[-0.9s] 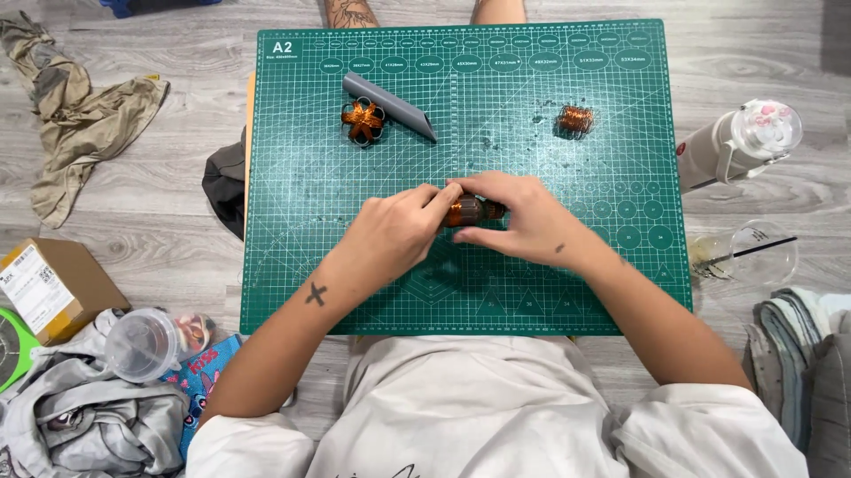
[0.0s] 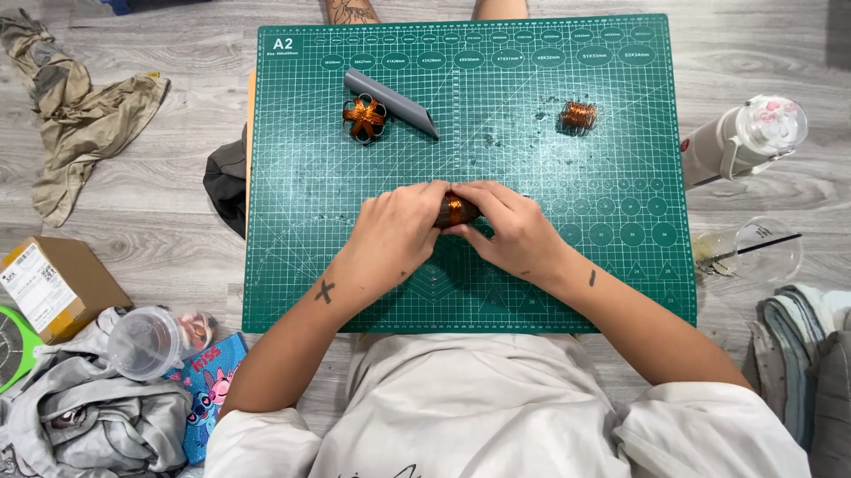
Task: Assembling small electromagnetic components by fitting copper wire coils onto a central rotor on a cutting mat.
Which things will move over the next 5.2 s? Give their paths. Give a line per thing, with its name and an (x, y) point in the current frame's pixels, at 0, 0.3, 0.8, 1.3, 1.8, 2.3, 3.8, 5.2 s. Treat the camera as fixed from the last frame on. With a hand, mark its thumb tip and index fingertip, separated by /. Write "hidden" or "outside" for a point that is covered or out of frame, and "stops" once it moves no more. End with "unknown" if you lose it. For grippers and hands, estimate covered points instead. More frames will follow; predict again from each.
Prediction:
rotor with shaft and copper windings: (456, 210) (489, 189) (514, 153) (573, 121) (556, 125) (557, 127) (790, 146) (438, 136)
left hand: (432, 224)/(441, 194) (434, 219)/(433, 141) (482, 181)/(489, 218) (277, 249)/(271, 194) (266, 271)/(267, 262) (270, 296)/(268, 289) (485, 113)/(483, 75) (442, 157)/(447, 112)
right hand: (452, 221)/(454, 186) (469, 208)/(481, 167) (507, 171)/(518, 136) (560, 139)/(577, 102) (551, 144)/(565, 106) (555, 146)/(564, 108) (781, 190)/(831, 122) (466, 198)/(459, 205)

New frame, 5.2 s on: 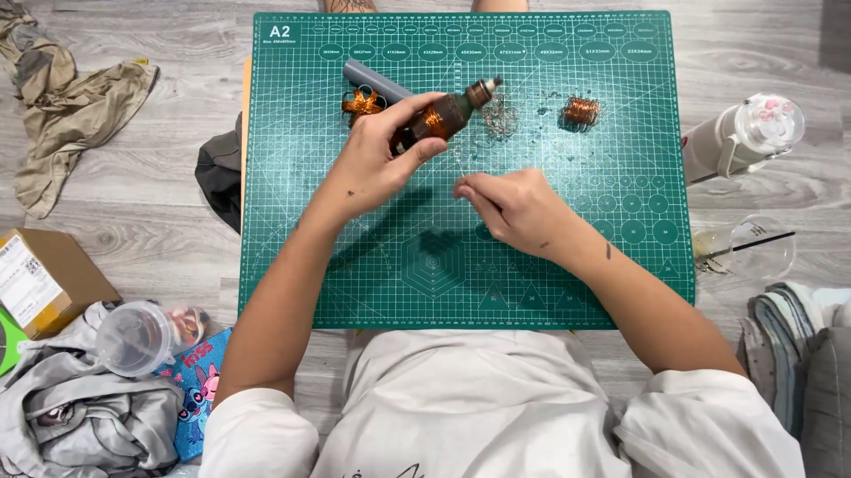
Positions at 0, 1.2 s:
rotor with shaft and copper windings: (437, 121) (460, 144)
left hand: (441, 143)/(446, 97) (451, 167)/(460, 117)
right hand: (465, 185)/(458, 192) (489, 194)/(493, 206)

